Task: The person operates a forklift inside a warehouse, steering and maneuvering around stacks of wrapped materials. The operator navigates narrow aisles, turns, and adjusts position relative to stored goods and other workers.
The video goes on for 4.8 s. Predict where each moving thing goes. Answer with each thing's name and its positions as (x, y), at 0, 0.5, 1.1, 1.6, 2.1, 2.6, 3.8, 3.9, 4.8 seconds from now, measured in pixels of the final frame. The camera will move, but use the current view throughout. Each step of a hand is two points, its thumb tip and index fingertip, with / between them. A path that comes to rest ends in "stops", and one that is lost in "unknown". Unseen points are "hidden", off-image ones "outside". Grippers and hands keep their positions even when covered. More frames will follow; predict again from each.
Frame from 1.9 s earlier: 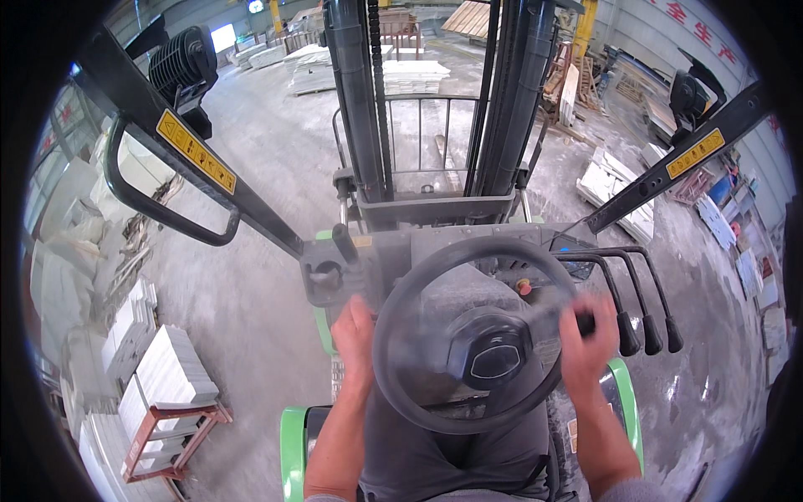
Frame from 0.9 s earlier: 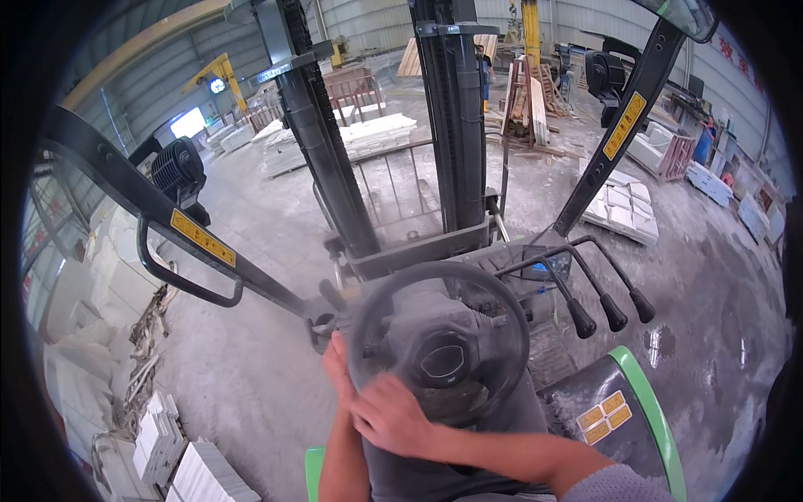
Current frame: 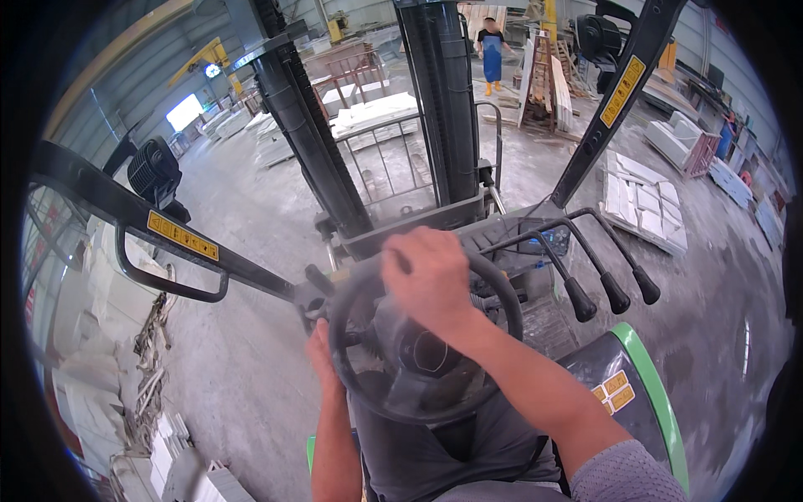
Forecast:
black steering wheel with knob: (425, 334) (411, 288) (390, 240) (374, 209) (333, 112) stops
medium black hydraulic lever: (615, 294) (615, 294) (615, 294) (615, 294) (615, 294) (615, 294) (388, 71) (389, 72) (398, 83)
green and black forklift: (417, 251) (390, 210) (369, 172) (356, 148) (348, 130) (344, 121) (340, 111) stops
left hand: (317, 319)/(336, 328) (306, 262)/(320, 279) (297, 217)/(308, 229) (291, 184)/(301, 197) (295, 161)/(302, 172) (296, 146)/(302, 157) (291, 137)/(300, 145) (292, 138)/(301, 145) (292, 128)/(300, 136)
right hand: (392, 255)/(392, 253) (455, 228)/(454, 221) (419, 189)/(417, 183) (406, 149)/(405, 142) (466, 105)/(470, 102) (443, 93)/(448, 93) (417, 94)/(424, 98) (418, 96)/(425, 100) (425, 107)/(434, 109)

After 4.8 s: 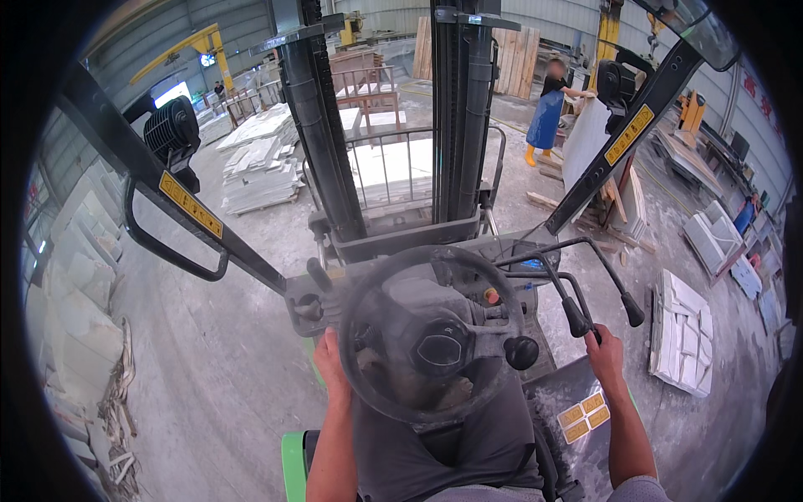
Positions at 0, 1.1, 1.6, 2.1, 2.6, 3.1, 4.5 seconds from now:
black steering wheel with knob: (432, 334) (432, 334) (450, 337) (485, 297) (494, 303) (479, 282) (509, 268)
medium black hydraulic lever: (596, 335) (597, 188) stops
green and black forklift: (412, 261) (413, 255) (401, 274) (381, 288) (408, 280) (433, 233) (450, 229)
left hand: (325, 328)/(344, 342) (331, 336)/(348, 345) (348, 351)/(349, 357) (374, 313)/(384, 324) (378, 329)/(390, 339) (387, 321)/(401, 335) (418, 270)/(419, 273)
right hand: (586, 333)/(592, 328) (596, 300)/(615, 279) (529, 346)/(531, 344) (552, 293)/(559, 291) (570, 298)/(569, 298) (543, 300)/(546, 293) (566, 282)/(565, 278)

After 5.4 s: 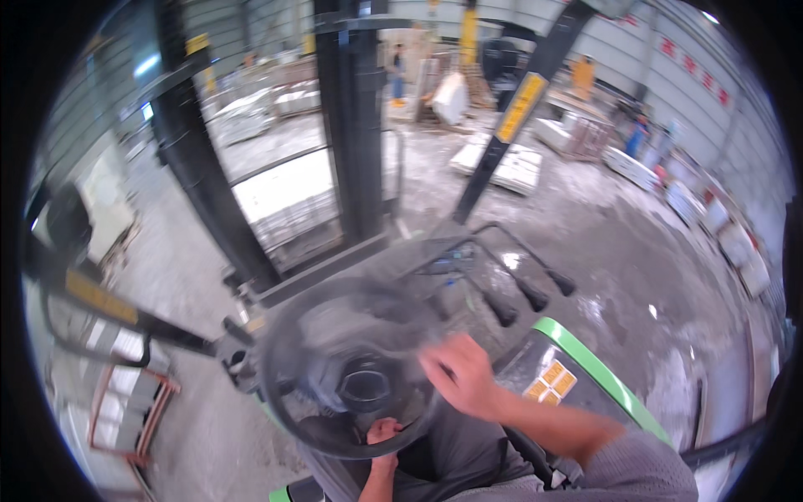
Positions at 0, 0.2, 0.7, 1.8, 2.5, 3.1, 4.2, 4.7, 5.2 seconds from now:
black steering wheel with knob: (355, 368) (361, 371) (338, 335) (280, 160) (254, 127) (231, 121) (181, 106) (171, 106) (169, 102)
green and black forklift: (345, 299) (366, 296) (313, 282) (269, 142) (249, 116) (223, 115) (179, 102) (169, 103) (165, 101)
left hand: (389, 420)/(395, 419) (388, 414)/(392, 414) (383, 387)/(381, 391) (324, 243)/(323, 250) (287, 200)/(287, 206) (260, 168)/(260, 173) (200, 135)/(201, 137) (186, 132)/(186, 134) (181, 121)/(181, 124)
right hand: (419, 365)/(419, 361) (294, 323)/(297, 322) (370, 284)/(372, 284) (249, 158)/(252, 157) (236, 122)/(237, 121) (246, 118)/(246, 118) (191, 99)/(191, 98) (176, 105)/(176, 104) (174, 99)/(174, 99)

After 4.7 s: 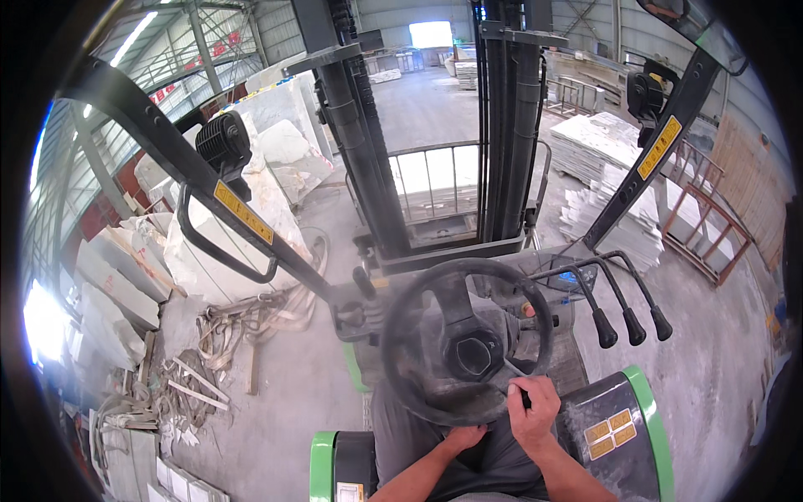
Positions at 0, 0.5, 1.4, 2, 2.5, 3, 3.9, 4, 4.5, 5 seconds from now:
black steering wheel with knob: (467, 343) (429, 147) (386, 74) (394, 65) (394, 58) (378, 58) (370, 54) stops
green and black forklift: (454, 282) (415, 129) (385, 69) (389, 62) (390, 55) (377, 55) (370, 52) stops
left hand: (485, 424)/(484, 415) (461, 240)/(458, 245) (405, 129)/(406, 131) (409, 102)/(410, 103) (406, 87)/(407, 87) (381, 77)/(383, 79) (362, 64)/(363, 66) stops
right hand: (513, 387)/(515, 383) (457, 154)/(455, 152) (393, 65)/(393, 64) (400, 56)/(400, 55) (399, 51)/(399, 51) (384, 53)/(384, 52) (370, 51)/(370, 50) stops

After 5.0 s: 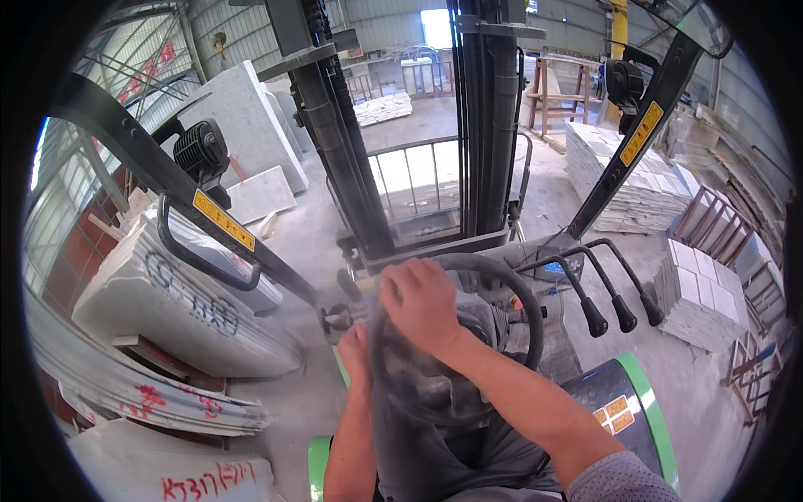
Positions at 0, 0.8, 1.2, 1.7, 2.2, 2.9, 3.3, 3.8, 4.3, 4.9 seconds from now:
black steering wheel with knob: (455, 339) (411, 213) (400, 177) (394, 138) (394, 113) (386, 102) (382, 98) stops
green and black forklift: (442, 276) (415, 208) (406, 181) (400, 155) (399, 135) (391, 122) (387, 119) stops
left hand: (359, 322)/(364, 335) (345, 201)/(349, 213) (345, 163)/(348, 175) (350, 136)/(352, 145) (355, 118)/(356, 126) (354, 106)/(355, 113) (352, 105)/(353, 110) stops
right hand: (392, 284)/(392, 280) (434, 149)/(434, 145) (427, 132)/(427, 128) (398, 90)/(398, 87) (385, 75)/(385, 72) (380, 70)/(380, 68) (377, 68)/(377, 66) stops

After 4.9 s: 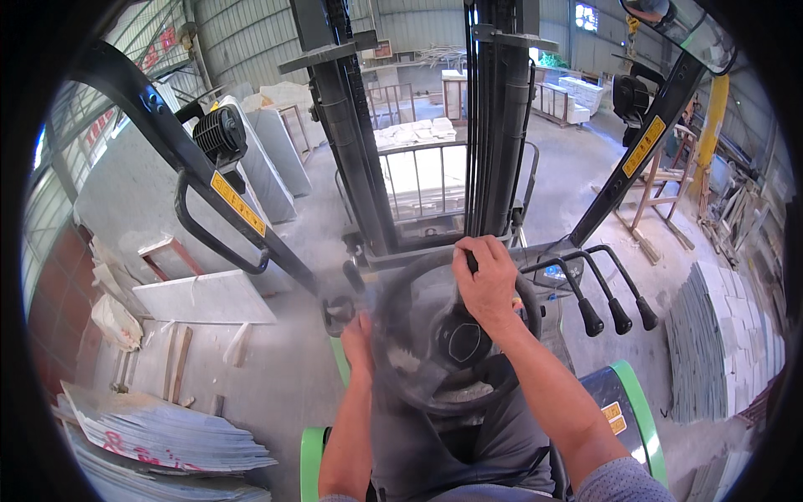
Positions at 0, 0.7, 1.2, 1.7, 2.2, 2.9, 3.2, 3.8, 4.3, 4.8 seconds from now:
black steering wheel with knob: (457, 331) (470, 361) stops
short black hydraulic lever: (590, 318) (590, 318) (619, 311) (623, 292) (624, 299) (631, 356) stops
medium black hydraulic lever: (620, 316) (620, 316) (620, 316) (620, 316) (620, 316) (642, 341) (656, 289) (660, 262) (662, 294) (660, 351)
green and black forklift: (442, 272) (450, 287) stops
left hand: (364, 313)/(367, 321) (365, 330)/(371, 340) (368, 334)/(378, 348) (367, 353)/(376, 367) (367, 365)/(376, 380) (360, 363)/(377, 375) (364, 371)/(377, 379) (373, 355)/(383, 365) (378, 377)/(388, 382) (384, 374)/(392, 380)
right hand: (460, 252)/(464, 246) (520, 287)/(524, 272) (605, 290)/(605, 285) (616, 280)/(617, 277) (623, 290)/(624, 288) (650, 332)/(655, 328) (658, 285)/(661, 282) (657, 254)/(659, 250) (661, 292)/(663, 291) (572, 342)/(581, 300)

